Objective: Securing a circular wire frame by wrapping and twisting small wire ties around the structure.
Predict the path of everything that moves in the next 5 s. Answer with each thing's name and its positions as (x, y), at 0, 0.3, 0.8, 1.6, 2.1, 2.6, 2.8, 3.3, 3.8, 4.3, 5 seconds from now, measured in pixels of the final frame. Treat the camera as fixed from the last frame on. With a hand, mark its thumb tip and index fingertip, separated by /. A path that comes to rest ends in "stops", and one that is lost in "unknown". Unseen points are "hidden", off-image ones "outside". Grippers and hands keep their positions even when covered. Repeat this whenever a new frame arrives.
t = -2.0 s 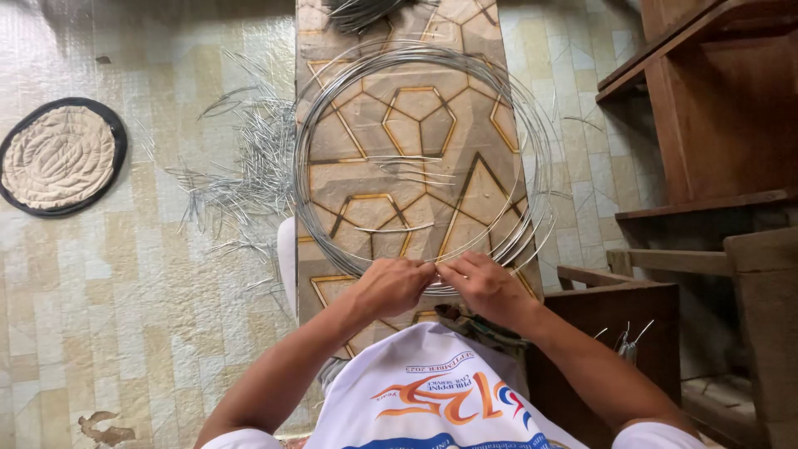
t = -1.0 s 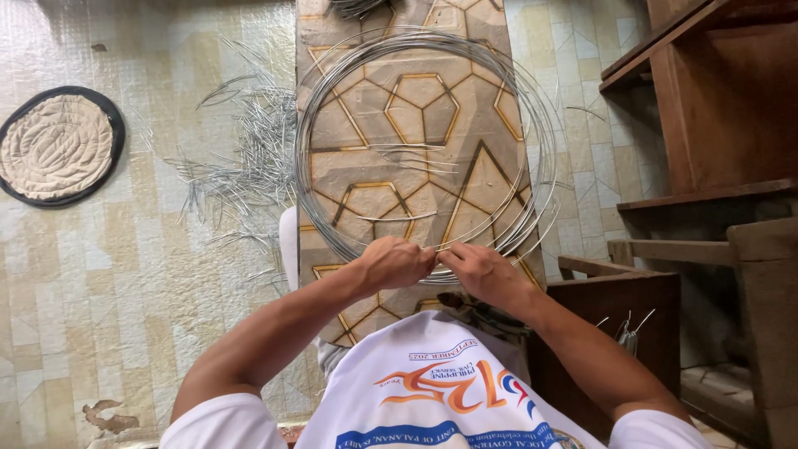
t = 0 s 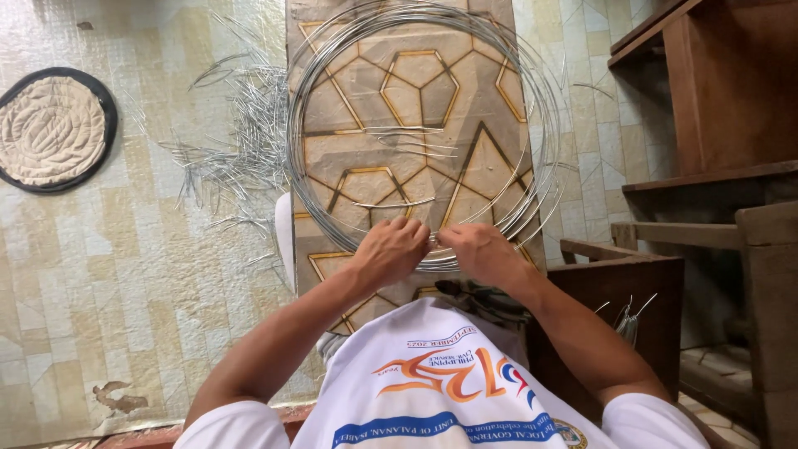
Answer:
green-handled wire cutters: (479, 299) (479, 299) (479, 299) (479, 299) (474, 287) (478, 268) (478, 266) (475, 263) (473, 264) (471, 266) (468, 272)
left hand: (429, 243)/(421, 241) (425, 245)/(412, 241) (420, 255)/(410, 250) (419, 237)/(419, 236) (421, 237)/(421, 238) (419, 242)/(410, 242) (419, 245)/(409, 247) (419, 257)/(409, 258) (419, 258)/(414, 258) (418, 259)/(414, 259) (415, 271)/(413, 271)
right hand: (454, 244)/(449, 247) (453, 236)/(433, 226) (444, 246)/(437, 248) (450, 272)/(460, 245) (481, 308)/(490, 294) (486, 279)/(487, 286) (486, 273)/(486, 283) (483, 276)/(486, 282) (480, 279)/(480, 279) (477, 279)/(478, 279) (459, 287)/(468, 281)

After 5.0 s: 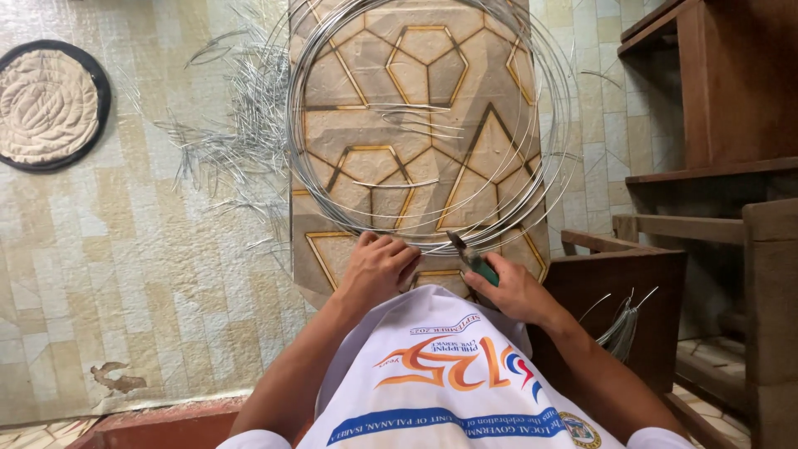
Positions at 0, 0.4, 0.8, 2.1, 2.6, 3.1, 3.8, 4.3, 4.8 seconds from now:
left hand: (419, 259)/(418, 258) (309, 240)/(286, 227) (322, 250)/(297, 234) (431, 255)/(428, 247) (433, 246)/(427, 252) (434, 247)/(431, 251) (437, 251)/(431, 257) stops
right hand: (464, 276)/(473, 270) (463, 279)/(472, 268) (472, 275)/(479, 267) (454, 282)/(457, 260) (460, 279)/(457, 258) (463, 284)/(458, 262) (463, 285)/(462, 266) (454, 283)/(462, 269) (451, 282)/(466, 277)

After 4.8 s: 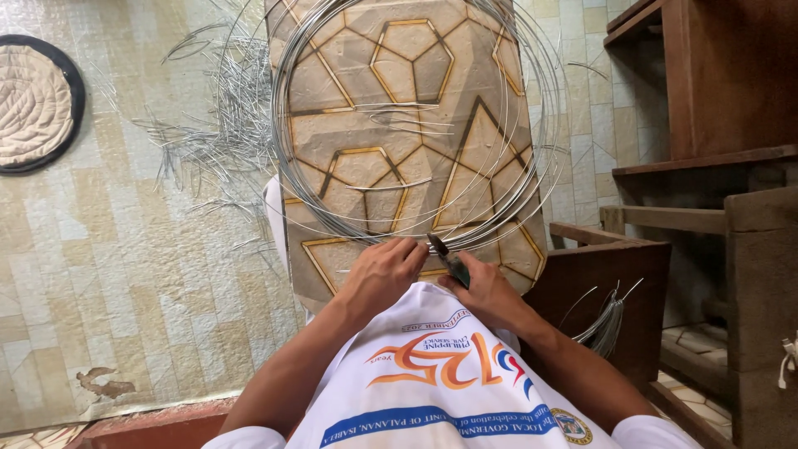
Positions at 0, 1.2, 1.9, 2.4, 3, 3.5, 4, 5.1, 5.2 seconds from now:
large coil of silver wire: (408, 120) (412, 122) (401, 127) (406, 124) (417, 118) (412, 118) (414, 116) (426, 118) (427, 122)
green-handled wire cutters: (450, 262) (505, 279) stops
short wire piece: (390, 187) (390, 187) (390, 187) (390, 187) (403, 181) (407, 134) (397, 103) stops
left hand: (424, 253)/(417, 261) (420, 257)/(423, 252) (416, 262)/(419, 253) (422, 256)/(423, 253) (404, 198)/(409, 191) (428, 164)/(427, 149) (410, 208)/(407, 209) (337, 187)/(339, 183) (334, 187)/(337, 183)
right hand: (439, 280)/(454, 275) (443, 249)/(438, 237) (430, 251)/(429, 241) (429, 250)/(428, 241) (424, 258)/(426, 256) (423, 259)/(424, 255) (428, 246)/(432, 234) (417, 246)/(427, 251) (412, 250)/(423, 256)

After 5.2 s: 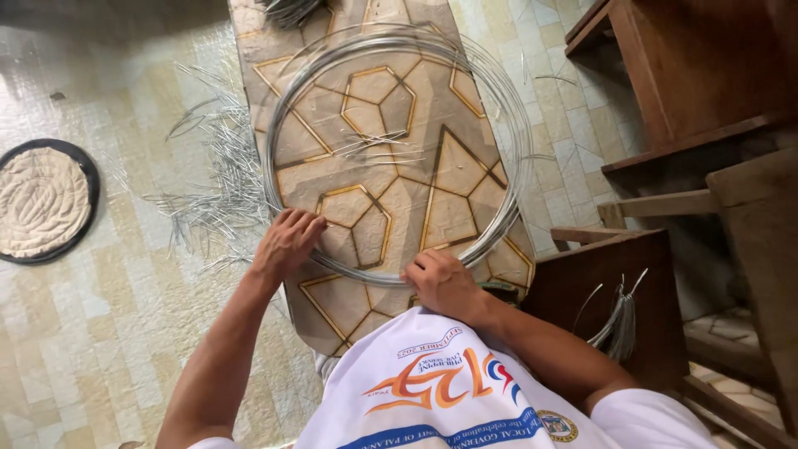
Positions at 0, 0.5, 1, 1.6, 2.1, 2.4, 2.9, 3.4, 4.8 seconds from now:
large coil of silver wire: (397, 156) (388, 161) (374, 161) (374, 161) stops
short wire piece: hidden (334, 229) (368, 239) (377, 241) (375, 240) (371, 239) (349, 238) (351, 241) (373, 255)
left hand: (322, 228)/(324, 224) (321, 224)/(321, 224) (370, 236)/(367, 230) (382, 245)/(382, 237) (378, 244)/(381, 237) (358, 238)/(363, 234) (329, 238)/(332, 232) (333, 240)/(336, 233) (388, 255)/(386, 255)
right hand: (403, 275)/(414, 279) (399, 267)/(404, 262) (384, 248)/(385, 243) (384, 242)/(390, 238) (383, 244)/(390, 240) (390, 244)/(396, 228) (398, 242)/(393, 223) (402, 243)/(400, 242) (406, 249)/(406, 248)

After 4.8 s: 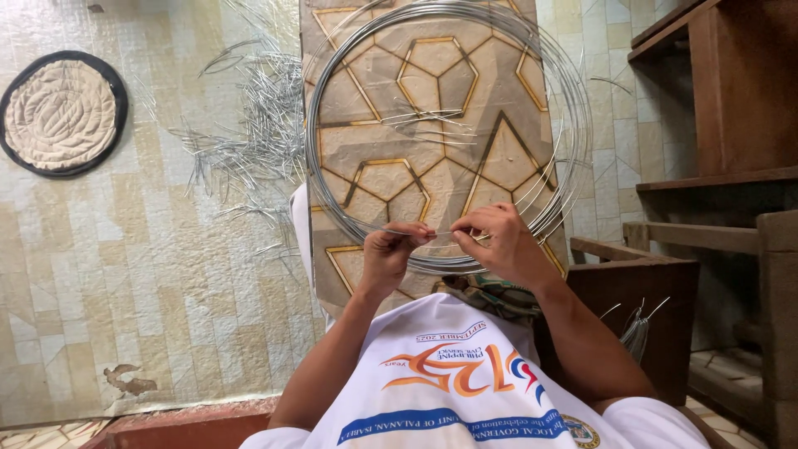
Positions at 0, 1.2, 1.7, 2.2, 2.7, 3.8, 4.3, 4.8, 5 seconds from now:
large coil of silver wire: (444, 137) (443, 138) (447, 138) (443, 133) (440, 132) (451, 156) stops
short wire piece: (414, 233) (392, 236) (413, 196) (422, 197) stops
left hand: (429, 237)/(427, 236) (415, 235)/(416, 232) (403, 200)/(415, 199) (442, 246)/(447, 240) (450, 241)/(451, 237) (429, 254)/(433, 249) (428, 258)/(435, 244) (434, 264)/(444, 233) (436, 264)/(447, 233)
right hand: (452, 234)/(451, 233) (447, 246)/(443, 246) (447, 247)/(447, 248) (447, 241)/(451, 233) (464, 233)/(468, 233) (438, 248)/(436, 251) (439, 245)/(434, 252) (431, 244)/(444, 257) (441, 245)/(448, 256)

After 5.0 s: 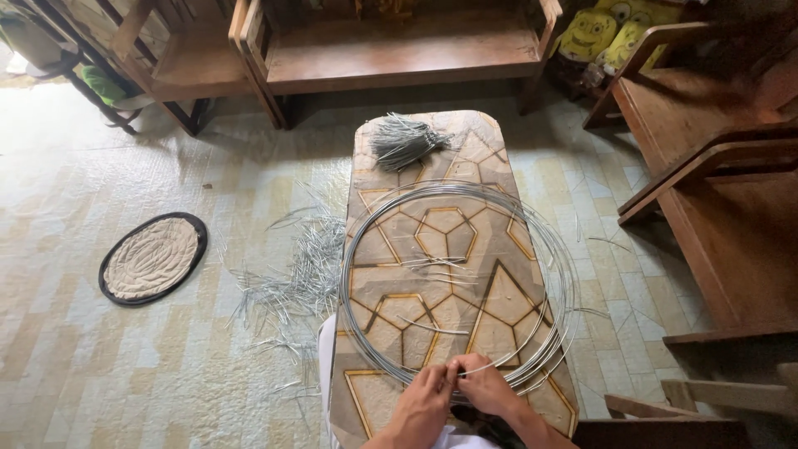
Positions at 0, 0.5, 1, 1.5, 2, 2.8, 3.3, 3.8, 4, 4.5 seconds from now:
left hand: (445, 393)/(454, 360) (451, 382)/(455, 375) (458, 379)/(460, 377) (462, 389)/(460, 386) (461, 385)/(455, 385) (503, 358)/(493, 360) (504, 355)/(494, 362) (500, 354)/(492, 362) (500, 351)/(492, 359) (502, 361)/(498, 364)
right hand: (449, 372)/(456, 384) (456, 378)/(459, 370) (475, 376)/(505, 355) (463, 373)/(479, 359) (461, 371)/(474, 358) (471, 389)/(473, 379) (469, 398)/(482, 382) (474, 398)/(485, 383) (469, 396)/(476, 387) (506, 386)/(489, 381)

